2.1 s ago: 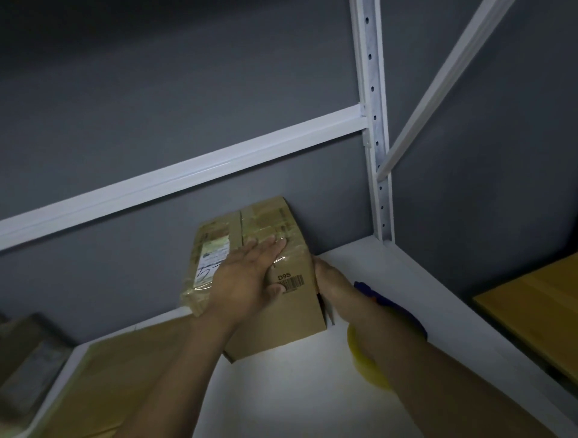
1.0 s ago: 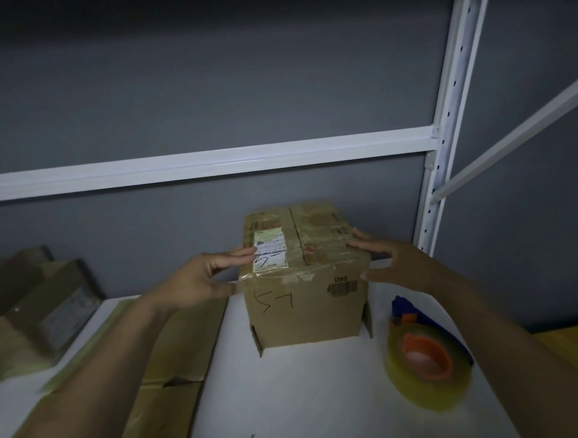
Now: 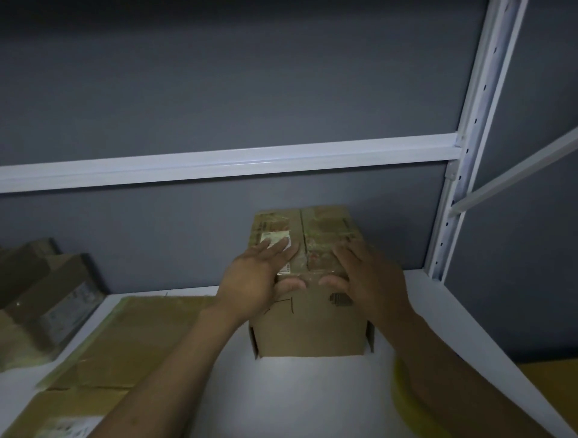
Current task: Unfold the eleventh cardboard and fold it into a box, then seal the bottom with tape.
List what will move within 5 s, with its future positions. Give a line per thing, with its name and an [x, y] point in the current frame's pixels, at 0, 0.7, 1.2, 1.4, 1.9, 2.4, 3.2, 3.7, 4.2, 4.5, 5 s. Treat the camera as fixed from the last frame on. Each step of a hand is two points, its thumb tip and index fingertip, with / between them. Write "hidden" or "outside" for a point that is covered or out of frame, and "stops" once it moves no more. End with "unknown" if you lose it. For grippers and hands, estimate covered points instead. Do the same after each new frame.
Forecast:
cardboard box with black printed logo: [308, 283] [308, 283] [311, 285] [308, 292] [263, 299] [272, 312] [265, 299] [285, 283] stops
blue and orange tape dispenser: [414, 397] [414, 397] [414, 397] [414, 397] [414, 397] [414, 397] [414, 397] [414, 397] [435, 386] [440, 386] [447, 342]
left hand: [308, 279]/[295, 249] [257, 283]/[275, 257] [271, 228]/[264, 222] [266, 235]/[255, 225] [199, 269]/[168, 264] [199, 289]/[159, 252] [238, 288]/[211, 246] [250, 298]/[244, 262] [289, 312]/[288, 285] [368, 369]/[352, 339] [420, 363]/[377, 289]
right hand: [319, 272]/[339, 261] [354, 278]/[345, 253] [354, 281]/[352, 262] [369, 278]/[390, 275] [300, 331]/[328, 251] [307, 301]/[345, 262] [262, 322]/[315, 251] [326, 282]/[328, 254] [447, 374]/[451, 360] [457, 383]/[472, 382] [450, 346]/[438, 263]

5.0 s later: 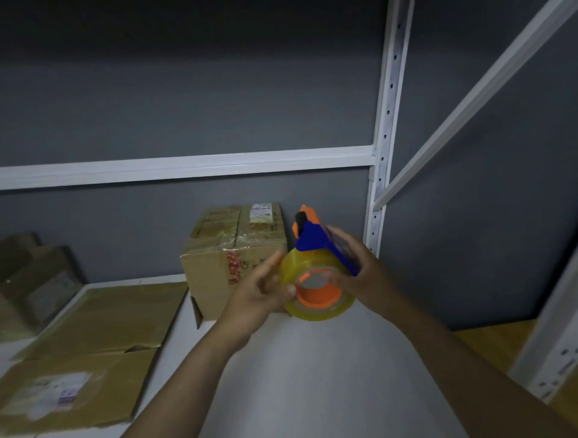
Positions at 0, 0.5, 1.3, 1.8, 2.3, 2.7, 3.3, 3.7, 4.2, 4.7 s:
blue and orange tape dispenser: [317, 271] [304, 267] [264, 246] [265, 245] [317, 229] [320, 240] [353, 254] [325, 276] [337, 317] [343, 326]
left hand: [302, 285]/[286, 247] [244, 242]/[247, 249] [169, 255]/[169, 263] [219, 264]/[209, 234] [209, 279]/[213, 244] [251, 280]/[248, 241] [260, 281]/[258, 238] [260, 278]/[258, 238] [255, 273]/[258, 238] [255, 269]/[257, 240]
right hand: [318, 273]/[322, 228] [301, 271]/[298, 224] [249, 239]/[233, 213] [249, 240]/[231, 213] [306, 229]/[285, 199] [307, 237]/[287, 210] [345, 254]/[332, 223] [314, 271]/[307, 242] [333, 304]/[332, 297] [284, 231]/[264, 244]

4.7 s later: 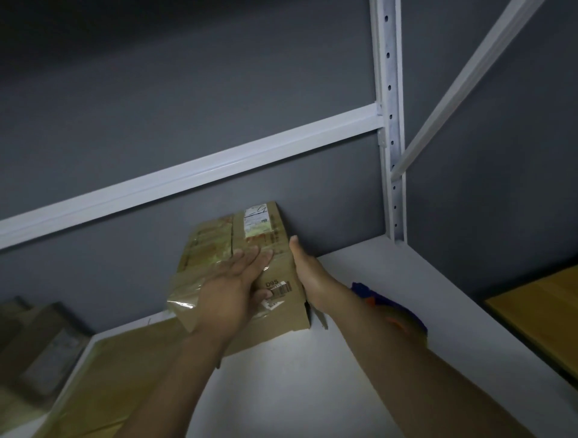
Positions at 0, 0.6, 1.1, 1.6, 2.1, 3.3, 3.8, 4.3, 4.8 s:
cardboard box with black printed logo: [242, 278] [242, 278] [242, 278] [242, 278] [242, 278] [241, 281] [237, 284] [235, 300] [234, 324]
left hand: [269, 290]/[263, 254] [227, 274]/[227, 244] [163, 315]/[186, 279] [207, 328]/[189, 281] [228, 280]/[215, 256] [219, 266]/[226, 244] [243, 233]/[252, 218] [227, 231]/[217, 220] [193, 267]/[187, 255]
right hand: [293, 236]/[272, 256] [295, 275]/[277, 242] [289, 276]/[274, 243] [268, 293]/[273, 252] [222, 276]/[249, 257] [235, 253]/[241, 249] [247, 251]/[255, 247] [254, 256]/[286, 224] [230, 277]/[246, 243]

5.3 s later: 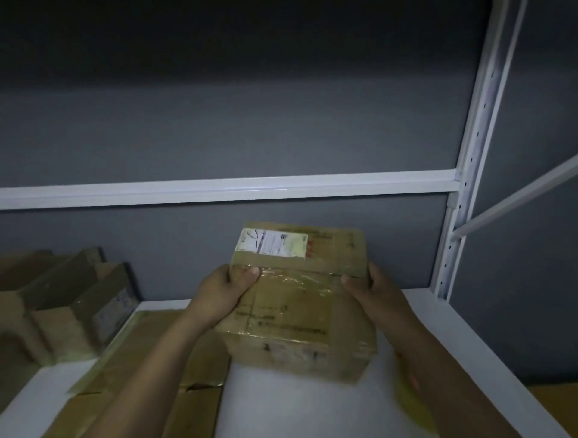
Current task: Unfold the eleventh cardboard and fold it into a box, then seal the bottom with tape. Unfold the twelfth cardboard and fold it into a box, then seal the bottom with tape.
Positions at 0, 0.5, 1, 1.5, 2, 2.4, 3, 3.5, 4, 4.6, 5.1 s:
cardboard box with black printed logo: [298, 300] [293, 272] [306, 335] [304, 350] [306, 352] [237, 318] [128, 299] [123, 296] [104, 302] [112, 300] [123, 301]
cardboard box with torn white and purple label: [144, 381] [144, 381] [144, 381] [144, 381] [144, 381] [144, 381] [144, 381] [144, 381] [139, 408] [147, 411] [274, 425]
left hand: [259, 266]/[256, 277] [240, 279]/[241, 275] [229, 403]/[246, 378] [235, 309]/[237, 291] [265, 392]/[254, 369] [188, 373]/[176, 353] [86, 332]/[83, 315] [90, 326]/[58, 292] [150, 334]/[172, 312] [161, 320]/[188, 301] [195, 360]/[205, 323]
right hand: [343, 271]/[343, 260] [351, 279]/[350, 278] [389, 343]/[376, 341] [367, 310]/[355, 289] [349, 370]/[352, 350] [281, 350]/[290, 319] [167, 322]/[180, 303] [165, 321]/[185, 310] [184, 377]/[217, 361] [215, 370]/[211, 378] [339, 380]/[339, 393]

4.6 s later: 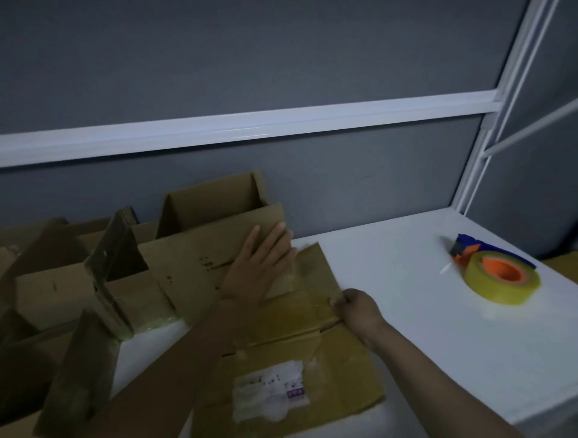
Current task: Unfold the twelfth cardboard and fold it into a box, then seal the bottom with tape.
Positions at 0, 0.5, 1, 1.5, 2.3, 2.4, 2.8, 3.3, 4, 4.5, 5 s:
cardboard box with torn white and purple label: [289, 343] [396, 328] [407, 316] [436, 290] [433, 217] [431, 212] [435, 214] [427, 227] [423, 227] [420, 237] [404, 231]
left hand: [269, 263]/[287, 242] [302, 296]/[306, 260] [360, 302]/[335, 297] [378, 235]/[380, 240] [343, 165]/[329, 154] [333, 168]/[321, 153] [341, 175]/[336, 164] [394, 185]/[382, 177] [410, 180]/[376, 154] [381, 188]/[349, 179] [380, 194]/[359, 183]
right hand: [334, 298]/[331, 305] [439, 284]/[439, 294] [415, 298]/[405, 277] [415, 244]/[393, 236] [495, 167]/[477, 162] [505, 168]/[487, 171] [501, 174]/[472, 154] [453, 193]/[447, 161] [469, 189]/[484, 149] [472, 220]/[450, 196] [439, 197]/[424, 185]

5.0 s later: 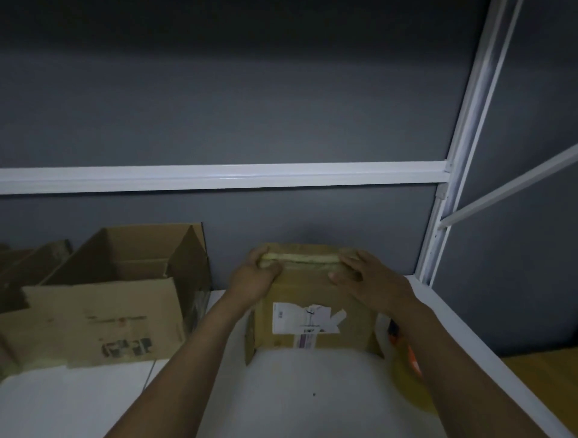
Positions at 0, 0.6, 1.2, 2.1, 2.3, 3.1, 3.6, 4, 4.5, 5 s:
blue and orange tape dispenser: [409, 366] [409, 366] [427, 362] [354, 246] [346, 244] [338, 243] [327, 262] [318, 265] [322, 260] [371, 256]
cardboard box with torn white and purple label: [312, 301] [299, 316] [306, 315] [317, 315] stops
left hand: [280, 258]/[269, 243] [314, 291]/[311, 276] [350, 313]/[327, 275] [340, 272]/[329, 271] [294, 219]/[309, 238] [259, 258]/[262, 261] [244, 282]/[246, 289] [245, 283]/[230, 274] [295, 318]/[266, 264] [299, 317]/[276, 265]
right hand: [329, 271]/[339, 253] [328, 291]/[329, 275] [433, 352]/[441, 354] [347, 252]/[356, 232] [342, 253]/[351, 228] [330, 248]/[317, 218] [308, 271]/[289, 246] [291, 268]/[281, 254] [300, 263]/[288, 251] [338, 266]/[325, 252]

